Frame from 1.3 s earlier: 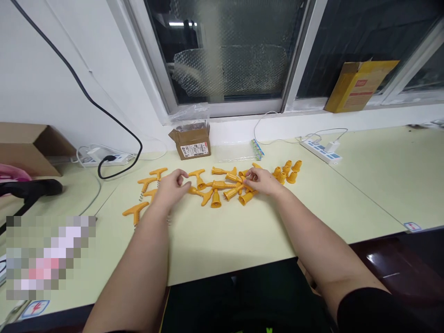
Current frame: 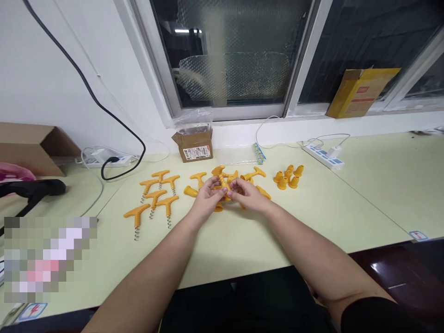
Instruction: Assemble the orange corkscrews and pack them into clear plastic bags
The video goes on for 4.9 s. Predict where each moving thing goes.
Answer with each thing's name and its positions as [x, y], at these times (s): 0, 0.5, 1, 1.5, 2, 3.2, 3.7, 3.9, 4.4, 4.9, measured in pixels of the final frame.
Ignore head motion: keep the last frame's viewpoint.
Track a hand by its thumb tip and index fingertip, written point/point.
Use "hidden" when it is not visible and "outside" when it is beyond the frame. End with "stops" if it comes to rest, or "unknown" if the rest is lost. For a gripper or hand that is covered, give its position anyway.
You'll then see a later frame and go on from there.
orange T-handle corkscrew: [220, 177] [211, 178] [213, 183] [212, 188] [211, 187] [191, 178] [182, 206] [180, 206] [182, 207] [185, 215]
orange corkscrew cap: [228, 190] [232, 190] [233, 187] [235, 187] [235, 182] [268, 166] [272, 176] [273, 175] [276, 173] hidden
left hand: [228, 188]/[222, 179] [217, 180]/[217, 175] [218, 180]/[214, 180] [213, 178]/[211, 182] [216, 181]/[214, 187] [195, 175]/[192, 173] [186, 196]/[181, 196] [185, 199]/[181, 198] [183, 200]/[181, 194] [185, 197]/[185, 189]
right hand: [228, 193]/[230, 190] [230, 185]/[232, 191] [234, 191]/[228, 186] [237, 190]/[232, 185] [237, 184]/[236, 181] [265, 170]/[264, 161] [272, 176]/[272, 173] [274, 176]/[273, 173] [274, 173]/[275, 168] [265, 169]/[266, 166]

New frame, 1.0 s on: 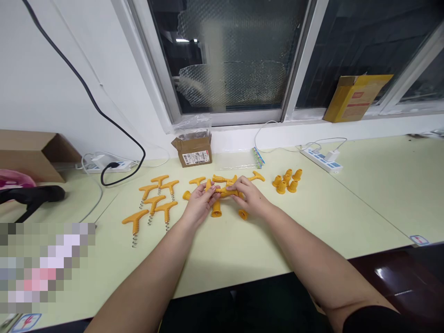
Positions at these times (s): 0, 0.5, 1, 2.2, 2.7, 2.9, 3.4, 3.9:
orange T-handle corkscrew: [212, 189] [211, 193] [210, 192] [190, 184] [181, 212] [179, 212] [181, 213] [183, 222]
orange corkscrew cap: [232, 192] [234, 192] [234, 187] [266, 171] [272, 180] [272, 180] [275, 178] hidden
left hand: [217, 186]/[213, 185] [212, 184]/[210, 187] [216, 187]/[213, 192] [194, 181]/[191, 179] [186, 201]/[181, 202] [184, 205]/[181, 204] [182, 205]/[180, 199] [184, 203]/[184, 195]
right hand: [234, 196]/[227, 192] [236, 195]/[231, 190] [236, 189]/[235, 186] [264, 175]/[263, 166] [272, 181]/[271, 178] [273, 181]/[273, 177] [273, 178]/[274, 172] [264, 174]/[265, 170]

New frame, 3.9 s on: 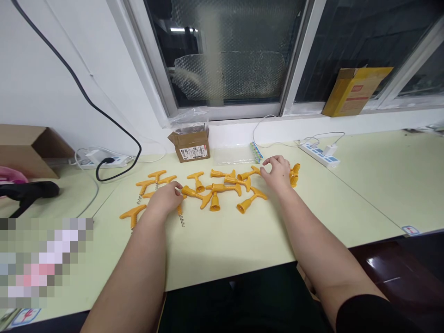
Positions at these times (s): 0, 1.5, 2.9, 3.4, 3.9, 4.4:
orange T-handle corkscrew: [203, 198] [213, 195] [195, 179] [195, 188] [193, 196] [192, 196]
orange corkscrew cap: [187, 191] [230, 184] [257, 170] [267, 174] [274, 172] [271, 176]
left hand: [182, 198]/[182, 190] [217, 184]/[213, 173] [202, 177]/[190, 171] [199, 185]/[194, 182] [198, 195]/[194, 194] [197, 196]/[195, 192]
right hand: [262, 168]/[263, 165] [231, 190]/[227, 181] [254, 174]/[250, 166] [266, 173]/[269, 170] [270, 177]/[272, 173] [246, 185]/[245, 181]

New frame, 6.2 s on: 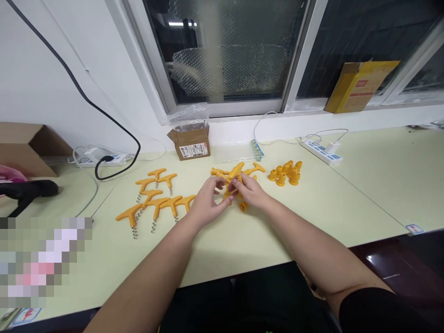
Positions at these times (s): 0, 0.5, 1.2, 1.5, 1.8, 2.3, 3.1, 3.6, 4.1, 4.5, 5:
orange T-handle corkscrew: [230, 179] [219, 189] [219, 182] [213, 179] [191, 178] [181, 174] [184, 179] [180, 178] stops
orange corkscrew cap: [237, 169] [234, 199] [236, 190] [236, 189] [242, 185] [242, 187] [243, 185] [254, 168] [271, 166] [268, 172] [276, 168]
left hand: [230, 197]/[226, 183] [226, 190]/[220, 191] [221, 187]/[215, 189] [210, 179]/[211, 183] [188, 171]/[191, 175] [188, 178]/[183, 173] [192, 190]/[188, 185] [191, 187]/[184, 185] [192, 186]/[186, 180] [195, 188]/[191, 180] [199, 187]/[198, 180]
right hand: [232, 179]/[232, 186] [230, 208]/[227, 199] [230, 193]/[232, 187] [231, 192]/[230, 189] [236, 187]/[236, 188] [236, 191]/[236, 191] [238, 189]/[237, 189] [252, 171]/[247, 169] [267, 167]/[267, 166] [265, 173]/[265, 172] [274, 172]/[272, 169]

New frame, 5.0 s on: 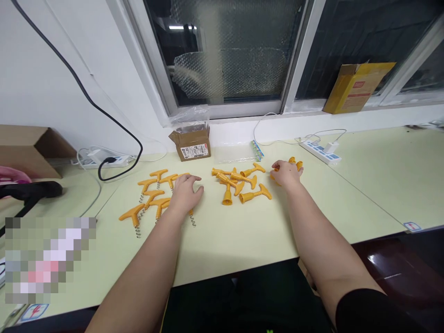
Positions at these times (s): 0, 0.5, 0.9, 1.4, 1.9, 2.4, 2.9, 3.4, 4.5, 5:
orange T-handle corkscrew: [228, 183] [228, 183] [226, 186] [224, 185] [227, 173] [234, 179] [237, 181] [236, 181] [201, 177] [189, 175]
orange corkscrew cap: [228, 197] [228, 197] [218, 199] [211, 187] [207, 180] [216, 184] [218, 186] [215, 194] [234, 183] [268, 164]
left hand: [200, 187]/[200, 180] [223, 203]/[229, 192] [220, 206]/[219, 203] [217, 188]/[217, 185] [207, 186]/[202, 181] [222, 189]/[215, 183] [221, 189]/[222, 184] [219, 184]/[221, 190] [210, 174]/[205, 177] [201, 178]/[191, 176]
right hand: [274, 172]/[272, 169] [271, 170]/[270, 165] [252, 173]/[250, 172] [230, 196]/[230, 196] [238, 178]/[237, 182] [235, 175]/[237, 178] [236, 175]/[240, 181] [236, 182]/[233, 180] [235, 187]/[233, 181] [264, 164]/[265, 157]

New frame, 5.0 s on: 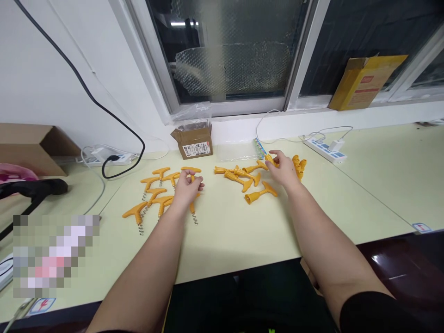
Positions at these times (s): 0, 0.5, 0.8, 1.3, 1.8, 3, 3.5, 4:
orange T-handle corkscrew: [191, 173] [202, 178] [204, 175] [203, 174] [194, 174] stops
orange T-handle corkscrew: [267, 190] [267, 190] [267, 190] [267, 190] [263, 191] [218, 181] [215, 191] [208, 198]
orange corkscrew cap: [251, 197] [251, 197] [251, 197] [251, 197] [250, 197] [240, 175] [262, 166] [270, 174]
left hand: [203, 176]/[193, 174] [205, 187]/[201, 180] [202, 185]/[203, 181] [203, 186]/[205, 181] [205, 187]/[203, 182] [220, 176]/[221, 178] [216, 179]/[215, 187] [217, 197]/[215, 195]
right hand: [267, 162]/[269, 155] [265, 170]/[267, 167] [267, 171]/[266, 166] [256, 171]/[253, 168] [256, 199]/[254, 191] [240, 175]/[244, 175] [255, 170]/[257, 163] [270, 175]/[269, 172]

